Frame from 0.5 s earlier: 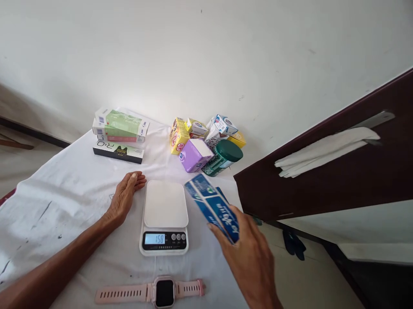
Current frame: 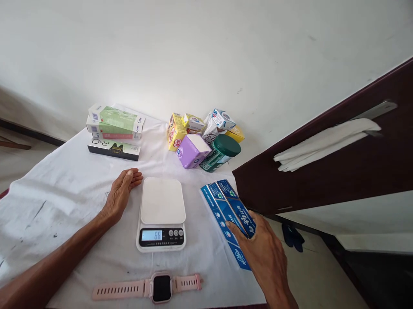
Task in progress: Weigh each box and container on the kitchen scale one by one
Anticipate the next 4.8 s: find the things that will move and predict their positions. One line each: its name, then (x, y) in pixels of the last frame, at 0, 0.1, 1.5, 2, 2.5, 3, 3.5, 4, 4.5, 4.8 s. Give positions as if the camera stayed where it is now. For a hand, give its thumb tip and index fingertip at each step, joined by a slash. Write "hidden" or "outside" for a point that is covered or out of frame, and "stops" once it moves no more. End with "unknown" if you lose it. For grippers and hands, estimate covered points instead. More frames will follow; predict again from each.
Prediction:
blue toothpaste box: (234, 211) (234, 211) (237, 223) stops
light green toothpaste box: (116, 122) (116, 122) (130, 127) (172, 197) (168, 205) (229, 206) (251, 213) stops
left hand: (132, 169)/(138, 171) (132, 169)/(139, 172) (124, 169)/(136, 175) (118, 165)/(132, 170) (125, 166)/(135, 171) (126, 166)/(136, 170) (127, 165)/(136, 170) (129, 167)/(136, 170) (121, 167)/(135, 173) (119, 166)/(135, 174)
right hand: (231, 218)/(246, 211) (230, 216)/(245, 210) (132, 139)/(136, 125) (169, 206)/(176, 188) (170, 217)/(181, 191) (224, 214)/(242, 200) (242, 219)/(271, 208) (242, 230)/(253, 215) (150, 167)/(155, 155) (111, 135)/(113, 120)

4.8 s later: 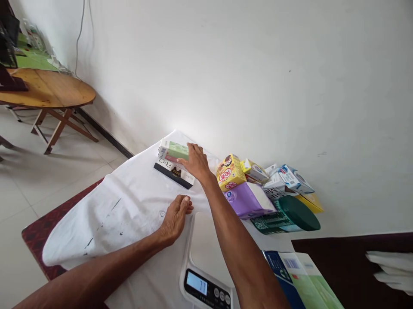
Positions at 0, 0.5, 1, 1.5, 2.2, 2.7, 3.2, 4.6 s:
light green toothpaste box: (177, 151) (190, 158) (225, 255) (226, 258) outside outside stops
black and white R&O box: (174, 173) (174, 173) (174, 173) (174, 173) (174, 173) (174, 173) (174, 173) (200, 221)
white digital kitchen scale: (208, 262) (208, 262) (208, 262) (208, 262) (208, 262) (208, 262) (199, 247) (196, 248)
left hand: (188, 194)/(192, 204) (187, 194)/(191, 204) (191, 195)/(192, 200) (198, 199)/(193, 200) (200, 201)/(195, 202) (199, 204)/(195, 204) (195, 198)/(191, 199) (186, 192)/(187, 194)
right hand: (179, 159)/(184, 146) (188, 164)/(194, 156) (224, 264)/(235, 252) (230, 276)/(247, 255) outside (249, 308)/(245, 283) (230, 278)/(224, 257) (201, 231)/(205, 224)

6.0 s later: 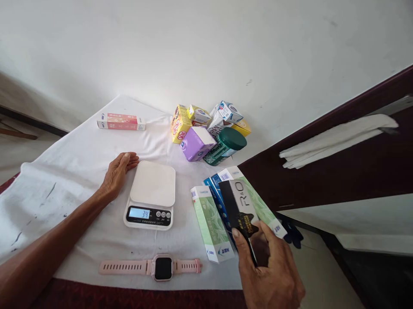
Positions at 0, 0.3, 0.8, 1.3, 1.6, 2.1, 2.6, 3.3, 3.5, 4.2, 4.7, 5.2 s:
black and white R&O box: (244, 220) (218, 217) (222, 217) stops
pink toothpaste box: (121, 122) (121, 122) (121, 122) (116, 125) (126, 134) (155, 169) (154, 187) (159, 189) (198, 196) (230, 210) (226, 208) (172, 191)
left hand: (129, 152)/(135, 156) (129, 152)/(135, 156) (131, 156)/(137, 159) (128, 156)/(136, 158) (127, 157)/(135, 158) (122, 150)/(134, 158) (122, 150)/(134, 156) (131, 152)/(143, 158) stops
right hand: (234, 233)/(256, 219) (211, 225)/(228, 213) (161, 169)/(168, 155) (113, 127)/(115, 119) (122, 133)/(125, 126) (155, 174)/(162, 164) (164, 190)/(177, 169) (163, 199)/(170, 184) (196, 208)/(212, 192) (229, 221)/(250, 207) (221, 219)/(244, 207) (174, 201)/(186, 183)

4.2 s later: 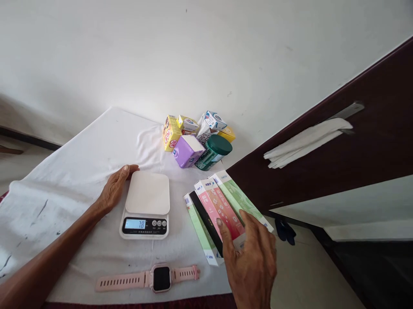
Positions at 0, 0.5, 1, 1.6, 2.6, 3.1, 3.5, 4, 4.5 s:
black and white R&O box: (205, 221) (205, 221) (205, 221) (205, 221) (205, 221) (205, 221) (205, 221) (205, 221) (225, 223)
pink toothpaste box: (221, 213) (217, 212) (166, 199) (156, 195) (163, 177) (124, 123) (125, 127) (135, 132) (135, 132)
left hand: (127, 165)/(137, 169) (126, 166)/(137, 170) (123, 163)/(136, 168) (114, 160)/(127, 162) (154, 187)/(159, 170) (122, 129)/(119, 122) (122, 132)/(122, 122) (212, 212)/(227, 191) (216, 205)/(228, 209)
right hand: (219, 223)/(238, 209) (213, 222)/(233, 209) (168, 209)/(179, 190) (170, 213)/(185, 188) unknown

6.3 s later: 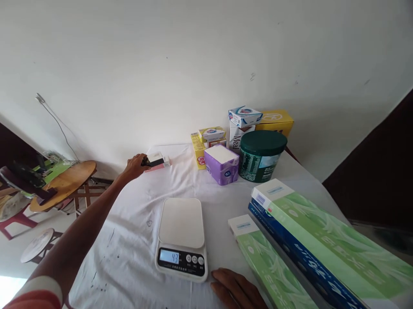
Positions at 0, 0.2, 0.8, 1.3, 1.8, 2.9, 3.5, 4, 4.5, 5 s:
light green toothpaste box: (326, 243) (326, 243) (326, 243) (326, 243) (326, 243) (326, 243) (326, 243) (326, 243) (326, 243) (350, 257)
light green toothpaste box: (268, 268) (268, 268) (268, 268) (268, 268) (288, 278) (182, 217) (161, 181) (152, 153) stops
left hand: (149, 168)/(148, 160) (153, 163)/(152, 157) (156, 164)/(155, 156) (241, 253)/(262, 230) (262, 270)/(278, 248) (170, 212)/(174, 188) (159, 191)/(160, 174) (152, 159)/(152, 149) (174, 157)/(173, 145) (298, 235)/(348, 224)

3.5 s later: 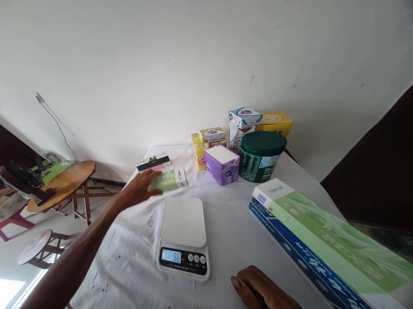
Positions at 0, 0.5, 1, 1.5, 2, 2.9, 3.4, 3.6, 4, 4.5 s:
blue toothpaste box: (308, 253) (308, 253) (308, 253) (308, 253) (308, 253) (308, 253) (308, 253) (308, 253) (308, 253) (353, 277)
light green toothpaste box: (326, 236) (326, 236) (326, 236) (347, 254) (195, 201) (179, 215) (159, 182) (155, 174) (159, 176) (159, 176)
light green toothpaste box: (163, 181) (153, 153) stops
left hand: (161, 190)/(162, 173) (153, 159)/(152, 149) (175, 157)/(174, 145) (300, 233)/(348, 222) (189, 214)/(194, 193) (174, 225)/(177, 193) (156, 190)/(155, 176) (153, 180)/(153, 170) (155, 180)/(155, 167) (293, 250)/(332, 222)

